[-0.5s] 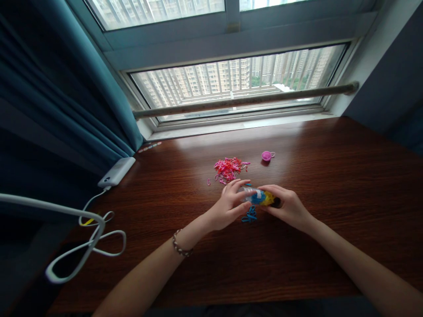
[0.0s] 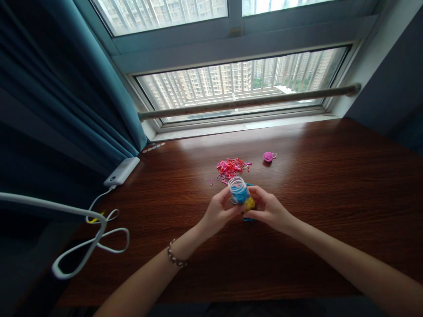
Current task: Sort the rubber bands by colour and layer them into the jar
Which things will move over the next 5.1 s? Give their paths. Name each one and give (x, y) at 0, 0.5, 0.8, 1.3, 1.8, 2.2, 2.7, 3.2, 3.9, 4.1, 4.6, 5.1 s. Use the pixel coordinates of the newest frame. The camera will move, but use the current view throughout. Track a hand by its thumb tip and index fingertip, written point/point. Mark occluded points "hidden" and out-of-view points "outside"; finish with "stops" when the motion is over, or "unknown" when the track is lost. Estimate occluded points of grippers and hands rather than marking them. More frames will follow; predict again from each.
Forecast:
clear plastic jar: (242, 195) (207, 188) (211, 192) (220, 197) (222, 199) (224, 201) (229, 206) (227, 205) (227, 206) (226, 206) (227, 206) (228, 212)
bunch of blue rubber bands: (248, 219) (248, 219) (248, 219) (248, 219) (246, 204) (245, 203) (241, 198) (236, 198) (230, 199) (234, 201) stops
left hand: (245, 206)/(243, 188) (212, 196)/(208, 186) (214, 200)/(212, 189) (218, 205)/(218, 192) (219, 207)/(220, 193) (220, 208)/(222, 194) (225, 213)/(226, 198) (223, 212)/(225, 198) (228, 214)/(228, 199) (229, 215)/(228, 199) (228, 214)/(228, 199) (231, 220)/(230, 203)
right hand: (246, 214)/(242, 192) (237, 221)/(232, 205) (239, 222)/(229, 216) (263, 222)/(255, 194) (250, 213)/(244, 202) (252, 204)/(250, 206) (246, 201)/(246, 200) (244, 209)/(236, 203) (250, 205)/(242, 201) (251, 205)/(241, 203) (253, 203)/(244, 198) (232, 222)/(229, 214)

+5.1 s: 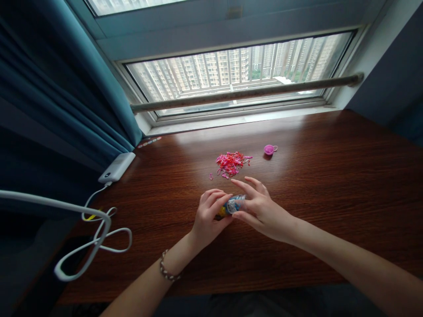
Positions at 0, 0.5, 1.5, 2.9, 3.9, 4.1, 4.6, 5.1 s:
clear plastic jar: (231, 206) (230, 204) (228, 199) (293, 148) stops
bunch of blue rubber bands: (238, 198) (237, 200) (226, 197) (295, 144) stops
pink rubber band: hidden hidden hidden hidden hidden (227, 184) (237, 201) (237, 201)
pink rubber band: hidden hidden hidden hidden hidden (231, 184) (242, 200) (242, 200)
left hand: (234, 214)/(233, 197) (233, 213)/(231, 196) (231, 209)/(228, 191) (232, 199)/(224, 207) (217, 180)/(217, 181) (226, 187)/(227, 188) (221, 183)/(225, 176) (221, 184)/(224, 183)
right hand: (235, 216)/(232, 209) (241, 212)/(237, 210) (241, 217)/(238, 189) (287, 157)/(294, 148) (231, 194)/(225, 182) (236, 185)/(230, 184) (242, 173)/(238, 180) (241, 175)/(235, 175)

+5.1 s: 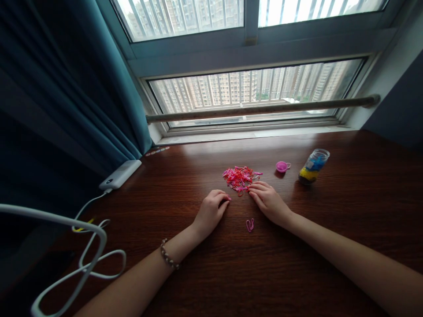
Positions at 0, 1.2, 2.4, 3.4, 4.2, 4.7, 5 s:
pink rubber band: (229, 199) (241, 234) stops
pale pink rubber band: hidden (251, 195) (252, 244) stops
pale pink rubber band: hidden hidden hidden hidden (240, 199) (257, 249) (257, 249)
left hand: (228, 201)/(232, 200) (241, 216)/(243, 212) (241, 218)/(239, 223) (228, 187)/(231, 183) (239, 199)/(238, 202) (244, 211)/(235, 218) (219, 179)/(220, 171)
right hand: (251, 193)/(245, 193) (251, 197)/(249, 195) (252, 195)/(243, 193) (251, 195)/(243, 196) (258, 187)/(250, 191) (255, 191)/(252, 189) (258, 189)/(256, 185)

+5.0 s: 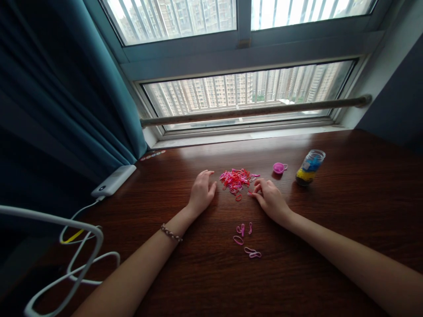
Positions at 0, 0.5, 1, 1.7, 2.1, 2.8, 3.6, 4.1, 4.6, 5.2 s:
magenta rubber band: hidden hidden hidden (249, 200) (240, 262) stops
pale pink rubber band: hidden hidden (217, 183) (216, 185) (228, 194) (247, 240) stops
pink rubber band: hidden hidden hidden hidden hidden hidden (248, 217) (266, 244) stops
left hand: (216, 182)/(216, 175) (220, 186)/(226, 181) (217, 183)/(215, 180) (216, 180)/(217, 183) (226, 192)/(226, 200) (221, 187)/(222, 185) (222, 187)/(221, 186) (237, 201)/(238, 201) (253, 237)/(252, 232) (224, 188)/(227, 185)
right hand: (255, 192)/(253, 188) (256, 188)/(254, 179) (256, 187)/(251, 186) (249, 201)/(249, 206) (242, 209)/(235, 200) (250, 195)/(243, 194) (249, 201)/(252, 219) (245, 198)/(237, 192) (243, 199)/(238, 189) (245, 197)/(239, 187)

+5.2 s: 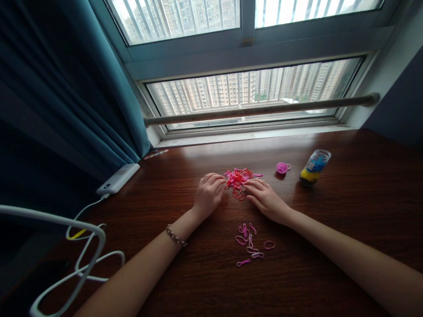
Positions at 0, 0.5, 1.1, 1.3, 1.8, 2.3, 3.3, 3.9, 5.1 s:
left hand: (227, 188)/(230, 185) (223, 185)/(227, 180) (222, 183)/(223, 182) (237, 201)/(238, 201) (252, 236)/(249, 231) (228, 185)/(227, 175) (243, 211)/(246, 211) (238, 207)/(244, 203) (225, 187)/(231, 182)
right hand: (248, 197)/(242, 187) (255, 198)/(249, 202) (252, 198)/(244, 196) (250, 196)/(243, 187) (256, 188)/(252, 188) (245, 223)/(243, 223) (263, 182)/(256, 178) (266, 177)/(260, 174) (267, 179)/(260, 179)

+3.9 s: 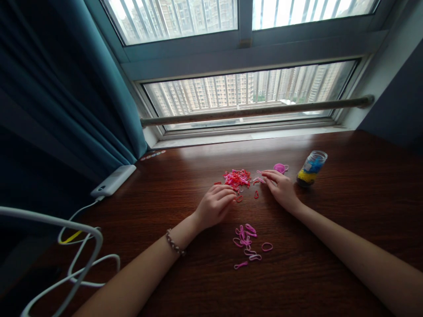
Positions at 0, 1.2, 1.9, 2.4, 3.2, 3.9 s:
left hand: (235, 209)/(242, 205) (222, 189)/(228, 183) (217, 182)/(218, 182) (215, 180)/(215, 180) (216, 184)/(215, 185) (214, 185)/(216, 183)
right hand: (263, 178)/(257, 175) (264, 180)/(258, 180) (261, 182)/(258, 181) (261, 182)/(258, 183) (260, 183)/(257, 184) (245, 216)/(244, 215)

